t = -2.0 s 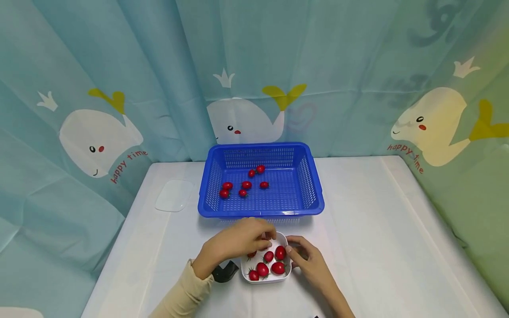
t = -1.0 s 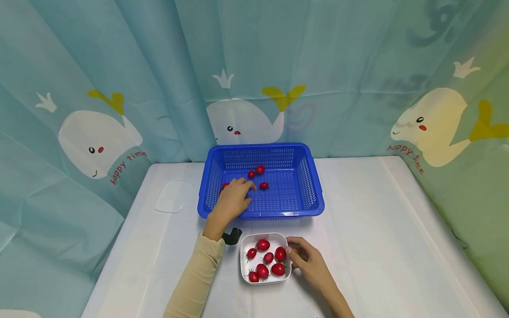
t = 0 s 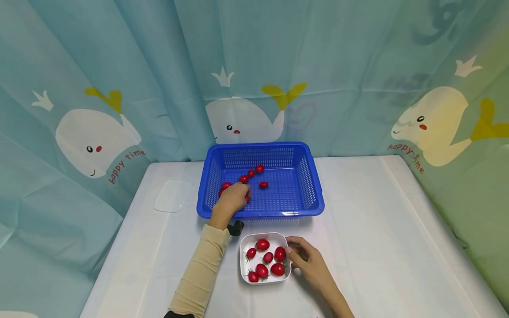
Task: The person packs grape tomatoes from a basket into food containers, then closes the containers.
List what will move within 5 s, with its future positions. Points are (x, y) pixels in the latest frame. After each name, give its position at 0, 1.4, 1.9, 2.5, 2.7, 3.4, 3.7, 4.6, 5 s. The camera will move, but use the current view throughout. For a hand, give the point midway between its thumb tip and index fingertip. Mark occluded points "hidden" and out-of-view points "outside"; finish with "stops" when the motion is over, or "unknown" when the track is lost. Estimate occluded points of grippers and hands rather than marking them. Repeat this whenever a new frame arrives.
red grape tomato: (247, 199) (252, 194) (262, 217) (269, 239) (270, 247) (274, 260) stops
left hand: (246, 199) (255, 197) (265, 220) (271, 243) (273, 249) (276, 261) (274, 257) (251, 198) (258, 170)

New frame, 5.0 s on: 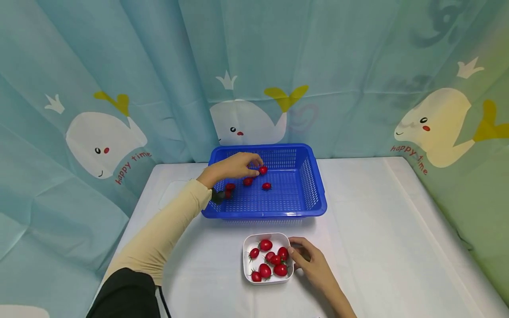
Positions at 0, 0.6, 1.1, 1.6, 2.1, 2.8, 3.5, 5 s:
red grape tomato: (263, 170) (264, 169) (262, 173) (269, 163) (274, 166) (274, 221) (273, 251) (267, 260)
left hand: (261, 171) (266, 170) (263, 177) (272, 166) (279, 170) (278, 223) (275, 253) (268, 236)

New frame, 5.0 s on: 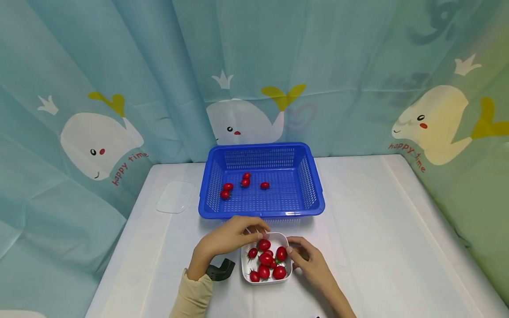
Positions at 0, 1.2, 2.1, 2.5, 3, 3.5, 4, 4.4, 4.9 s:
red grape tomato: (225, 194) (225, 194) (233, 198) (237, 202) (238, 207) (238, 206) (243, 210) (245, 209) (247, 210)
left hand: (266, 236) (234, 192) (239, 200) (241, 207) (240, 211) (240, 207) (243, 204) (247, 211) (248, 212)

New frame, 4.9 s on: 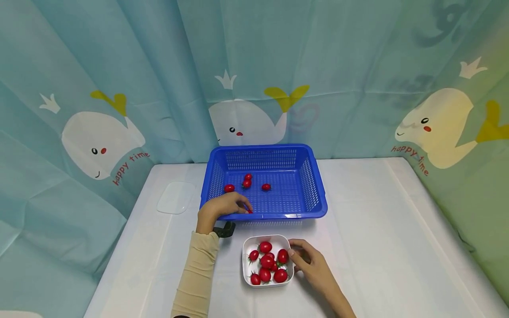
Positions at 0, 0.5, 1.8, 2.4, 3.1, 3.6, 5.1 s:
red grape tomato: (249, 211) (248, 210) (252, 212) (266, 254) (270, 269) (272, 274) (272, 274)
left hand: (249, 213) (250, 212) (257, 215) (271, 252) (274, 266) (272, 258) (253, 181)

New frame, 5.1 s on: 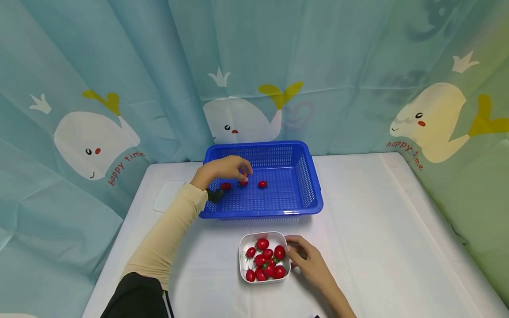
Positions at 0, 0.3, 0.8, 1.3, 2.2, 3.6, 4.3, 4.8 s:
red grape tomato: (243, 183) (243, 183) (244, 182) (246, 174) (251, 183) (259, 243) (265, 259) (268, 254)
left hand: (249, 179) (247, 181) (245, 186) (248, 179) (253, 184) (264, 242) (269, 258) (266, 250)

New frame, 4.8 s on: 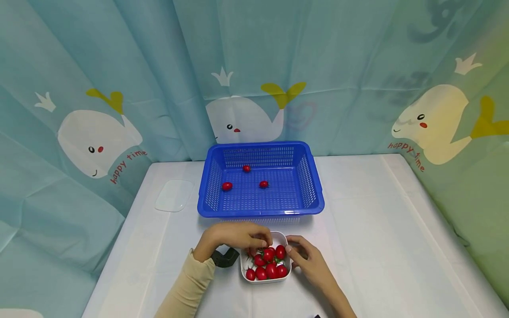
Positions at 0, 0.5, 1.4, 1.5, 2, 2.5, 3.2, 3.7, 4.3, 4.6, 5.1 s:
red grape tomato: (227, 186) (227, 186) hidden hidden hidden (233, 193) (239, 187) (242, 187) (253, 214) (268, 236) (274, 243)
left hand: (267, 249) (260, 235) (242, 181) (240, 181) (235, 186) (234, 196) (243, 189) (246, 189) (256, 218) (272, 239) (278, 247)

